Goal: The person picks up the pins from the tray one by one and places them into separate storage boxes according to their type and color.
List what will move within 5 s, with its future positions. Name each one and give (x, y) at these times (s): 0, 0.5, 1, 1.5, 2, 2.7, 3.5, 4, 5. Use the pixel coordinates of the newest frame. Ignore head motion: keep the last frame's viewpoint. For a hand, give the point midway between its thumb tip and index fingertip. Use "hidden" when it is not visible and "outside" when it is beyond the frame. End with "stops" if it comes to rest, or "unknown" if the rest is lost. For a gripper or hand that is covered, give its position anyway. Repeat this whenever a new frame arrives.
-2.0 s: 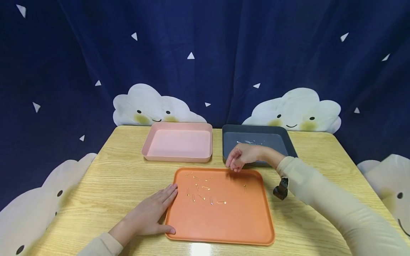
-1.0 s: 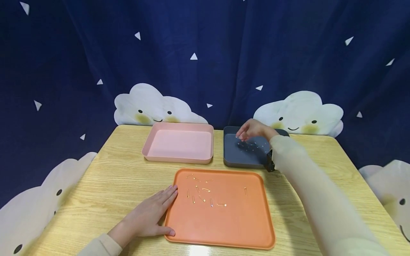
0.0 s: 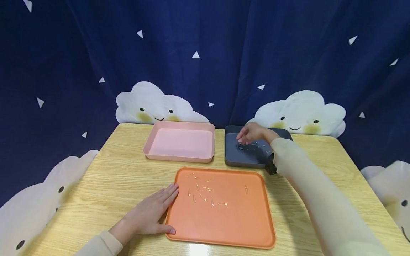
silver safety pin: (212, 202) (212, 202) (212, 202) hidden hidden (217, 197) (216, 198) (216, 191) (226, 177)
right hand: (240, 142) (224, 167) (217, 199) (216, 200) (221, 196) (221, 195) (218, 190) (220, 186) (230, 173)

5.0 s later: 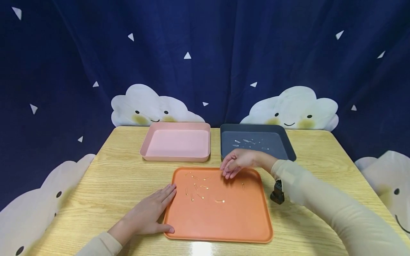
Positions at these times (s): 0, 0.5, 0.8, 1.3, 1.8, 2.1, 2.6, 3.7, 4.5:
silver safety pin: (222, 175) (229, 156) (233, 146) (243, 142) (246, 140) stops
right hand: (225, 170) (233, 154) (237, 145) (247, 144) (250, 141) (251, 136) (253, 160) (263, 206) (263, 206)

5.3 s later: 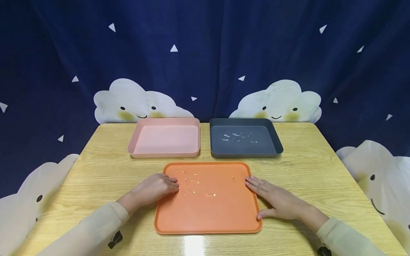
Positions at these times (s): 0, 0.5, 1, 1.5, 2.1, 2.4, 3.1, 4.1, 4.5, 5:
gold safety pin: hidden hidden (179, 186) (180, 177) (171, 148) (169, 131) (169, 128) hidden hidden (165, 140)

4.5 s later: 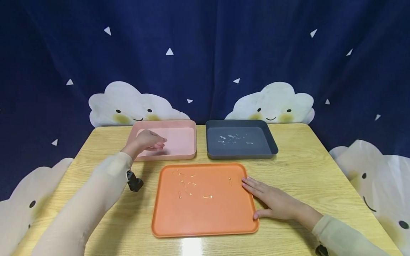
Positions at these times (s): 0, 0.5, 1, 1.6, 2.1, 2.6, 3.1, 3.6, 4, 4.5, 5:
gold safety pin: (179, 174) (179, 174) (179, 174) (178, 174) (172, 168) (170, 161) (168, 148) (163, 131) (161, 128) (160, 128) hidden
left hand: (167, 142) (175, 167) (176, 171) (177, 172) (176, 164) (174, 157) (170, 147) (165, 134) (164, 131) (162, 127) (157, 133)

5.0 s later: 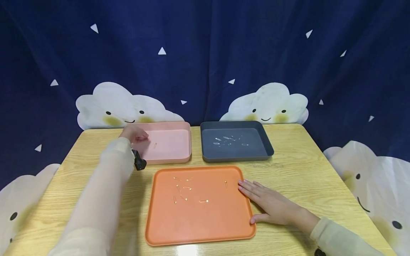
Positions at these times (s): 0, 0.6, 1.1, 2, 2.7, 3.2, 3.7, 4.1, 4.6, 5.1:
gold safety pin: (175, 200) (175, 200) (175, 200) (174, 200) (168, 190) (168, 188) hidden hidden hidden (172, 183)
left hand: (150, 135) (157, 137) (167, 161) (173, 193) (170, 188) (170, 188) (169, 185) (169, 187) (170, 183) (172, 180)

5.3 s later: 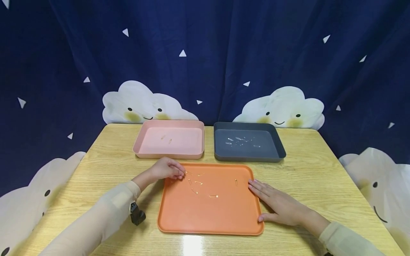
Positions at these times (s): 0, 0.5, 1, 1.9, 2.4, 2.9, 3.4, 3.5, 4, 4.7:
gold safety pin: (184, 175) (180, 168) (179, 158) (179, 134) (180, 130) (178, 132) (183, 131) stops
left hand: (185, 173) (182, 166) (181, 157) (180, 134) (182, 131) (180, 132) (183, 134) (185, 137) (191, 165) (190, 174)

